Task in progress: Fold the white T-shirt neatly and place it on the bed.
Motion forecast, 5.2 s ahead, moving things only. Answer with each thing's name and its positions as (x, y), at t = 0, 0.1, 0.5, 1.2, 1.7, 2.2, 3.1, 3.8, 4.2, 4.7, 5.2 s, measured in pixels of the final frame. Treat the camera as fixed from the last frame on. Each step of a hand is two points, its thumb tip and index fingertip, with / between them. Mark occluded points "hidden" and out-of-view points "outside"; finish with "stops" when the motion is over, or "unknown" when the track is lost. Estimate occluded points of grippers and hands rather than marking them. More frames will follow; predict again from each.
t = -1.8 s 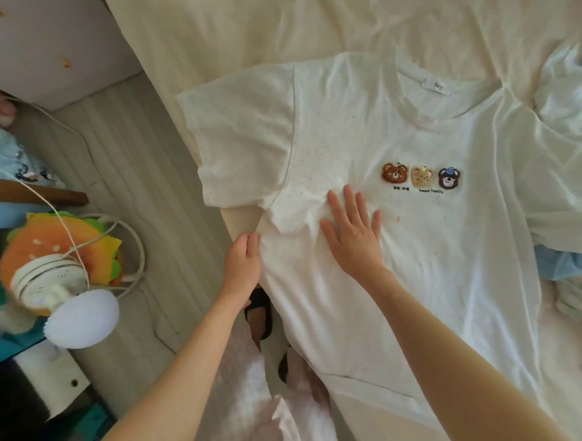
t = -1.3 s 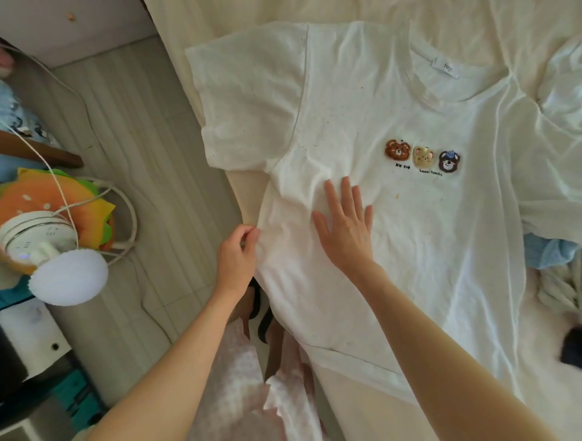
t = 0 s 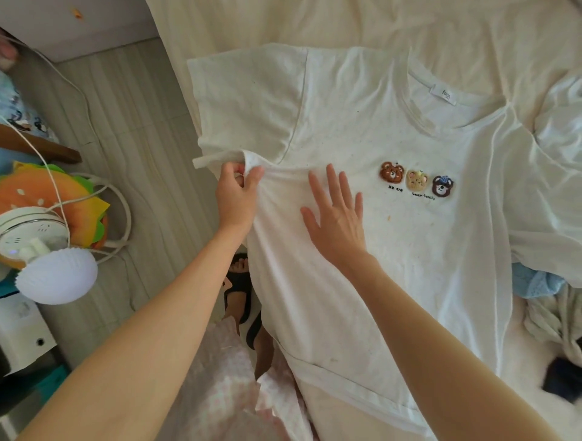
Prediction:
white T-shirt with three bear patches: (387, 227) (386, 230) (381, 235) (378, 258) (377, 247) (390, 263) (405, 264) (421, 262) (419, 264) (411, 269) (384, 241)
left hand: (259, 163)/(248, 168) (263, 174)/(253, 177) (259, 252)/(258, 263) (249, 331)/(243, 325) (218, 359)/(216, 353) (334, 403)/(343, 381) (431, 436)/(441, 426) (419, 315)/(426, 285) (418, 309)/(425, 286) (426, 205)/(439, 225) (470, 173)/(452, 152)
right hand: (305, 206)/(313, 170) (309, 223)/(319, 187) (326, 294)/(335, 260) (326, 397)/(326, 391) (346, 422)/(350, 412) (440, 434)/(451, 416) (488, 431)/(486, 440) outside/(559, 270) outside (469, 285)/(456, 279) (505, 265)/(486, 268)

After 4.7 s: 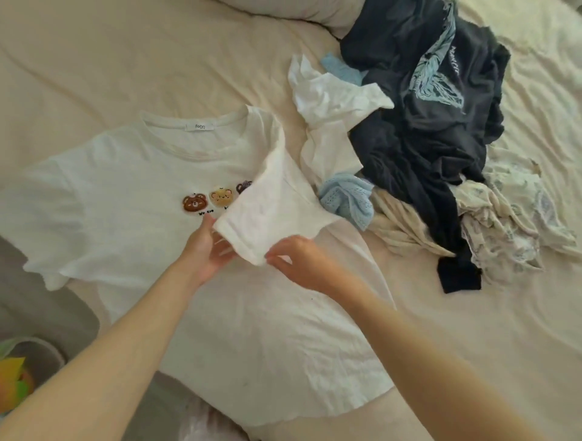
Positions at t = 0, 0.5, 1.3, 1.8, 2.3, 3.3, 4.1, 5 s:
white T-shirt with three bear patches: (223, 268) (211, 256) (248, 243) (245, 242) (244, 247) (254, 249) (250, 254) (231, 262)
left hand: (211, 213)/(235, 221) (248, 167)/(236, 158) (302, 136)/(301, 135) (291, 149)/(285, 153) (266, 164)/(260, 165) (367, 177)/(360, 180) (281, 223)/(289, 207) (58, 264)/(69, 274)
right hand: (269, 254)/(266, 254) (320, 217)/(315, 227) (351, 186)/(342, 189) (331, 194)/(334, 192) (305, 221)/(300, 229) (376, 221)/(370, 229) (310, 224)/(310, 200) (104, 288)/(97, 258)

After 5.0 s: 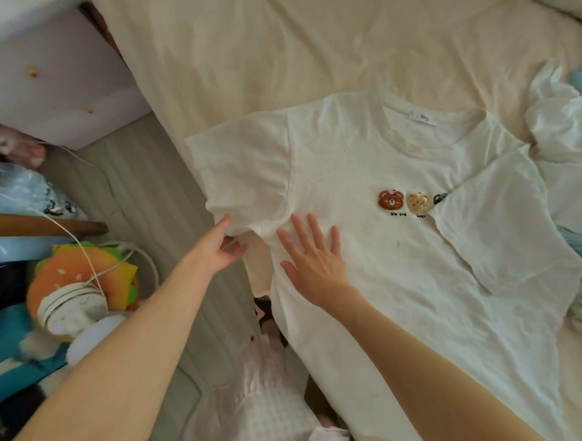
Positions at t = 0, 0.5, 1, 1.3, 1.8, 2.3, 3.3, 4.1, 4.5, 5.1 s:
white T-shirt with three bear patches: (409, 277) (392, 278) (410, 280) (407, 267) (397, 251) (394, 263) (407, 279) (418, 298) (425, 313) (462, 363)
left hand: (234, 215)/(237, 226) (222, 202)/(213, 189) (288, 239)/(291, 224) (288, 229)/(285, 218) (280, 233)/(272, 241) (280, 241)/(281, 242) (294, 351)/(291, 351) outside/(263, 425) outside/(256, 430) outside
right hand: (283, 259)/(281, 225) (310, 212)/(305, 210) (383, 179)/(390, 183) (330, 138)/(341, 134) (298, 111)/(303, 111) (292, 185)/(302, 147) (384, 366)/(389, 332) outside outside outside

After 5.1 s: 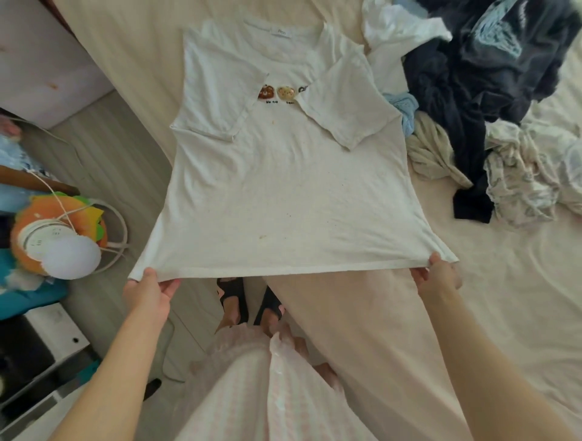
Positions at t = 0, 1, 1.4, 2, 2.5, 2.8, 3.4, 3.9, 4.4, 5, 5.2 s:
white T-shirt with three bear patches: (286, 155) (285, 55) (291, 70) (291, 70) (291, 70) (291, 69) (273, 86) (322, 74) (339, 108) stops
left hand: (153, 269)/(148, 262) outside (213, 58)/(224, 60) (253, 69)/(259, 54) (191, 123)/(187, 123) (196, 117)/(203, 129) (162, 105)/(153, 110) (301, 59)/(294, 46) (291, 162)/(299, 148) (266, 167)/(285, 150) (263, 162)/(284, 149)
right hand: (428, 254)/(432, 254) outside/(416, 6) (326, 62)/(319, 63) (294, 76)/(290, 60) (335, 119)/(329, 122) (385, 122)/(373, 134) (378, 172)/(383, 180) (382, 125)/(360, 130) (375, 150)/(374, 152) (375, 159)/(376, 169) (376, 164)/(380, 165)

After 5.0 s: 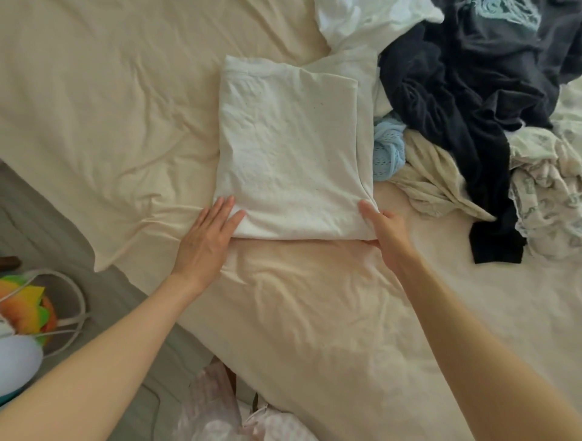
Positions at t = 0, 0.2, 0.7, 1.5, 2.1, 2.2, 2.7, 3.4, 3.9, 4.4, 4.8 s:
white T-shirt with three bear patches: (296, 153) (298, 154) (299, 287) (290, 222) (292, 220) (293, 220) (294, 221) (348, 393) outside hidden outside
left hand: (211, 240)/(233, 212) (202, 240)/(228, 216) (198, 344)/(215, 340) (221, 211)/(214, 226) (215, 206)/(207, 212) (214, 202)/(215, 212) (219, 208)/(222, 207) (210, 316)/(218, 307) outside outside outside
right hand: (358, 205)/(361, 215) (360, 213)/(366, 212) (378, 352)/(382, 349) (328, 222)/(337, 195) (362, 209)/(372, 200) (377, 208)/(376, 220) (357, 216)/(357, 225) (474, 391)/(458, 371) outside unknown

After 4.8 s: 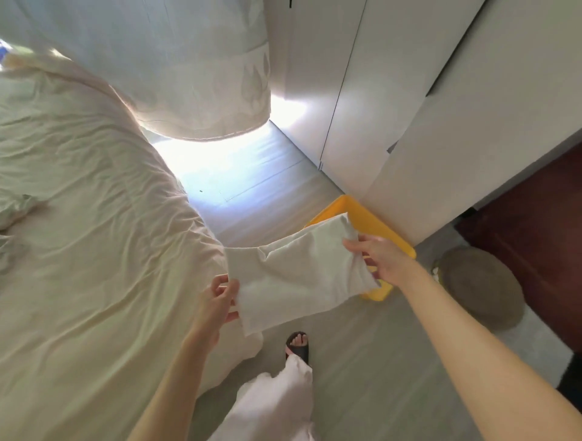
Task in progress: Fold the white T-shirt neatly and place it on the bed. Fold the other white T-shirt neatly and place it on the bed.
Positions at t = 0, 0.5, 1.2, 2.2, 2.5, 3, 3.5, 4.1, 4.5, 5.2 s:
white T-shirt with three bear patches: (298, 275) (263, 181) (150, 183) (118, 215) (118, 215) (118, 215) (118, 215) (118, 215) hidden hidden
left hand: (236, 279)/(239, 279) (220, 208)/(221, 208) (144, 223)/(140, 222) (115, 241)/(103, 256) (109, 248)/(92, 267) (191, 395)/(166, 429) outside outside unknown
right hand: (341, 243)/(340, 241) (281, 134)/(280, 139) (133, 143)/(130, 147) (101, 184)/(85, 184) (85, 199)/(60, 203) (138, 307)/(101, 317) outside outside unknown

